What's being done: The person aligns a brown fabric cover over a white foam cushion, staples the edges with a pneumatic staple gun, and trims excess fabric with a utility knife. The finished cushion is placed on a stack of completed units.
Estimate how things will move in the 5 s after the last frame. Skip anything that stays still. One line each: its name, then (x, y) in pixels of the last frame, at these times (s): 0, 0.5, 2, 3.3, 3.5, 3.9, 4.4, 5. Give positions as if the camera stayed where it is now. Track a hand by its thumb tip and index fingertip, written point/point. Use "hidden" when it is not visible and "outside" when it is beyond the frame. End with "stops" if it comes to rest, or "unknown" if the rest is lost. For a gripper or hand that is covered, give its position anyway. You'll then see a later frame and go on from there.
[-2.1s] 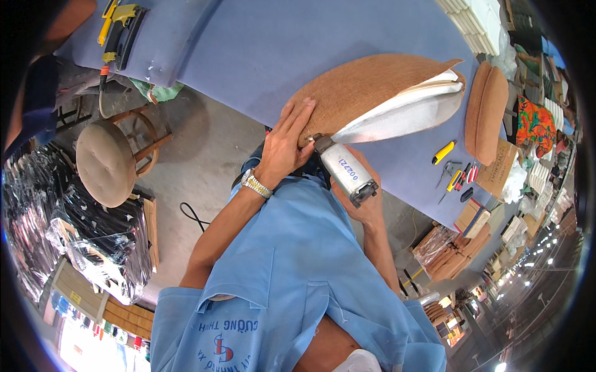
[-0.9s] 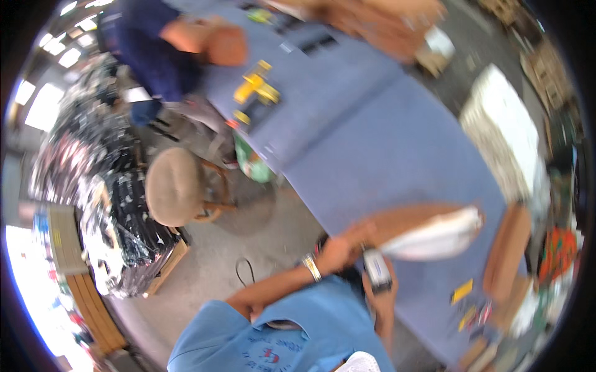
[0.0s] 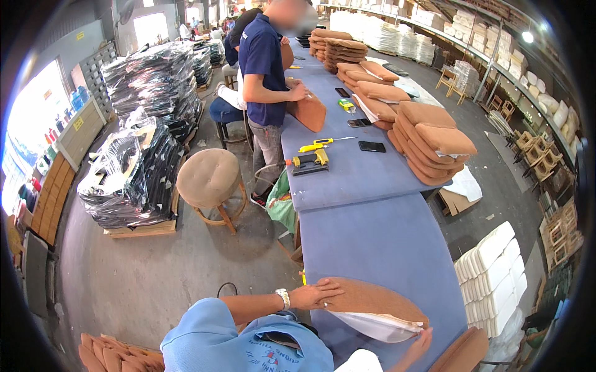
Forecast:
brown fabric-covered foam cushion: (374, 308) (369, 311) (355, 343) (376, 352) (377, 352) (375, 351) (366, 352) (371, 354)
silver pneumatic staple gun: (355, 366) outside stops
left hand: (326, 308)/(347, 291) (314, 312)/(337, 296) (337, 341)/(335, 326) (360, 358)/(392, 355) (360, 356)/(392, 356) (362, 354)/(392, 354) (392, 351)/(391, 344) (380, 364)/(396, 349)
right hand: (427, 332)/(428, 332) (416, 326)/(412, 335) (396, 352)/(390, 359) (389, 362)/(384, 370) (389, 363)/(383, 371) (386, 364)/(378, 369) (382, 363)/(375, 367) (382, 364)/(376, 363)

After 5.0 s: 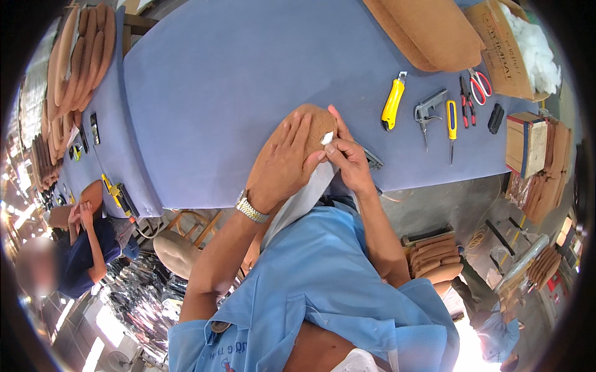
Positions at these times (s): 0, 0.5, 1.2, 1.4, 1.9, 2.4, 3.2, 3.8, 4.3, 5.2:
brown fabric-covered foam cushion: (296, 172) (303, 173) (305, 170) (296, 166) (293, 157) (290, 160) (292, 175) (292, 164) stops
silver pneumatic staple gun: (370, 161) (353, 156) (378, 186) (354, 177) (346, 181) (351, 176) (346, 162) (347, 177) (343, 180) (344, 191)
left hand: (323, 154)/(307, 115) (317, 153)/(304, 115) (314, 151)/(306, 112) (315, 152)/(308, 114) (309, 158)/(307, 113) (312, 161)/(308, 111) (308, 154)/(298, 118) (302, 164)/(294, 123) (302, 163)/(293, 121) (303, 169)/(290, 124)
right hand: (325, 148)/(321, 156) (338, 180)/(340, 155) (367, 197)/(376, 157) (345, 188)/(348, 149) (334, 189)/(337, 146) (334, 184)/(337, 144) (336, 173)/(336, 140) (335, 188)/(335, 147) (332, 192)/(332, 152) (331, 200)/(329, 161)

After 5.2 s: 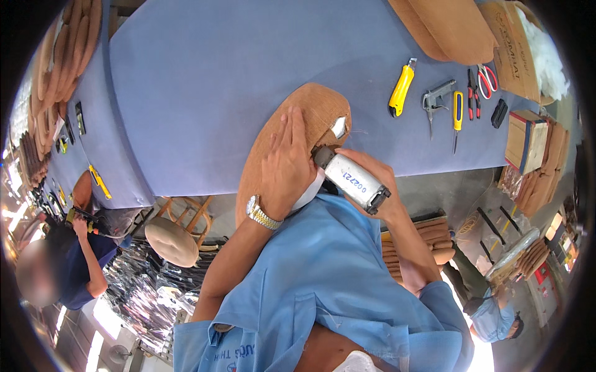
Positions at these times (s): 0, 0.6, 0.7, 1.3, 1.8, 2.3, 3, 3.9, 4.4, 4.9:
brown fabric-covered foam cushion: (294, 149) (284, 167) (284, 163) (285, 158) (297, 149) (293, 150) (291, 148) (288, 162) (291, 154) (291, 150)
silver pneumatic staple gun: (352, 179) (345, 167) (343, 168) (349, 163) (345, 175) (346, 179) (340, 187) (336, 174) (338, 181) (338, 194)
left hand: (309, 155)/(295, 106) (292, 132)/(290, 97) (280, 124)/(282, 101) (312, 155)/(289, 117) (306, 160)/(282, 120) (302, 163)/(284, 121) (296, 167)/(285, 122) (273, 144)/(273, 119) (299, 172)/(279, 135) (295, 179)/(277, 139)
right hand: (340, 190)/(339, 149) (336, 179)/(333, 143) (336, 177)/(333, 143) (338, 172)/(336, 139) (337, 184)/(333, 146) (333, 187)/(333, 151) (330, 194)/(327, 160) (329, 186)/(323, 155) (330, 186)/(327, 158) (331, 199)/(324, 166)

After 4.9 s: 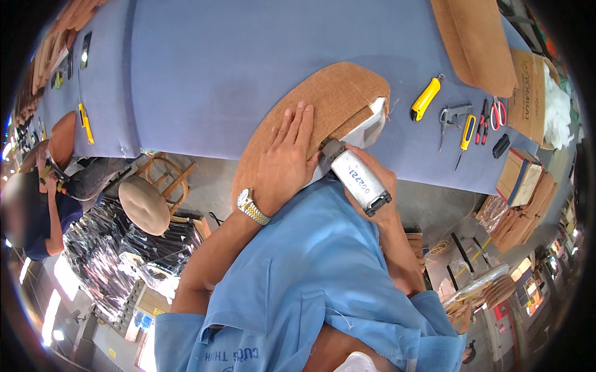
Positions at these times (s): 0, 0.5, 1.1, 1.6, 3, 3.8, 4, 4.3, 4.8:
brown fabric-covered foam cushion: (317, 121) (318, 121) (318, 120) (317, 123) (348, 105) (350, 100) stops
silver pneumatic staple gun: (356, 177) (352, 179) (346, 182) (343, 175) (377, 151) (372, 161) (370, 160) (368, 162) (366, 164)
left hand: (312, 153)/(307, 106) (307, 149)/(306, 102) (305, 151)/(307, 103) (303, 145)/(305, 100) (333, 130)/(330, 84) (331, 132)/(324, 87) (329, 133)/(327, 86) (325, 134)/(326, 86) (322, 134)/(326, 85)
right hand: (345, 181)/(349, 145) (341, 183)/(346, 147) (335, 186)/(341, 150) (329, 183)/(334, 146) (363, 158)/(373, 123) (357, 172)/(368, 130) (355, 172)/(363, 127) (353, 173)/(364, 132) (353, 170)/(359, 133)

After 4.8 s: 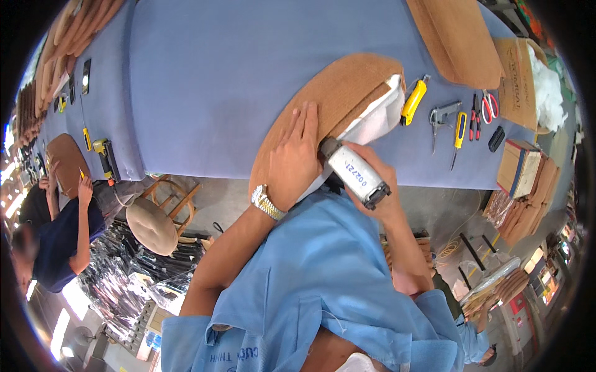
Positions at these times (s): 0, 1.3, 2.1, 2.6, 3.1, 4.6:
brown fabric-covered foam cushion: (331, 113) (326, 124) (329, 117) (326, 118) (328, 119) (314, 115)
silver pneumatic staple gun: (355, 172) (349, 167) (343, 184) (344, 189) (340, 191) (339, 161)
left hand: (312, 148)/(310, 102) (295, 132)/(297, 107) (305, 162)/(292, 119) (307, 162)/(296, 118) (300, 162)/(296, 117) (300, 156)/(282, 120)
right hand: (343, 179)/(346, 144) (339, 179)/(340, 145) (333, 192)/(334, 153) (335, 196)/(336, 160) (330, 196)/(332, 162) (333, 173)/(324, 141)

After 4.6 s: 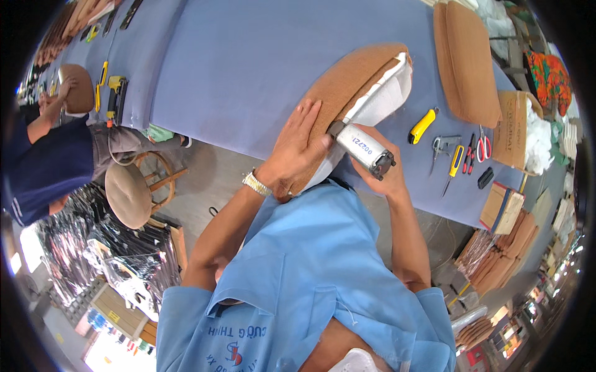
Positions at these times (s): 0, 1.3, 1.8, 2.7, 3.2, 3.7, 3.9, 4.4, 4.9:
brown fabric-covered foam cushion: (346, 107) (348, 104) (348, 103) (347, 106) (348, 104) (347, 105) (346, 103) (345, 104) (329, 107)
silver pneumatic staple gun: (361, 149) (350, 168) (345, 175) (341, 175) (341, 177) (337, 180) (334, 180) (327, 180) (340, 164)
left hand: (326, 138)/(315, 105) (316, 157)/(309, 108) (316, 155)/(306, 107) (311, 164)/(298, 118) (310, 166)/(297, 120) (305, 168)/(295, 119) (303, 167)/(294, 118) (303, 164)/(290, 115) (291, 156)/(285, 116)
right hand: (353, 159)/(353, 127) (340, 184)/(339, 142) (336, 190)/(336, 147) (333, 185)/(336, 149) (331, 186)/(331, 147) (326, 194)/(327, 153) (324, 193)/(326, 152) (318, 194)/(316, 154) (333, 179)/(324, 145)

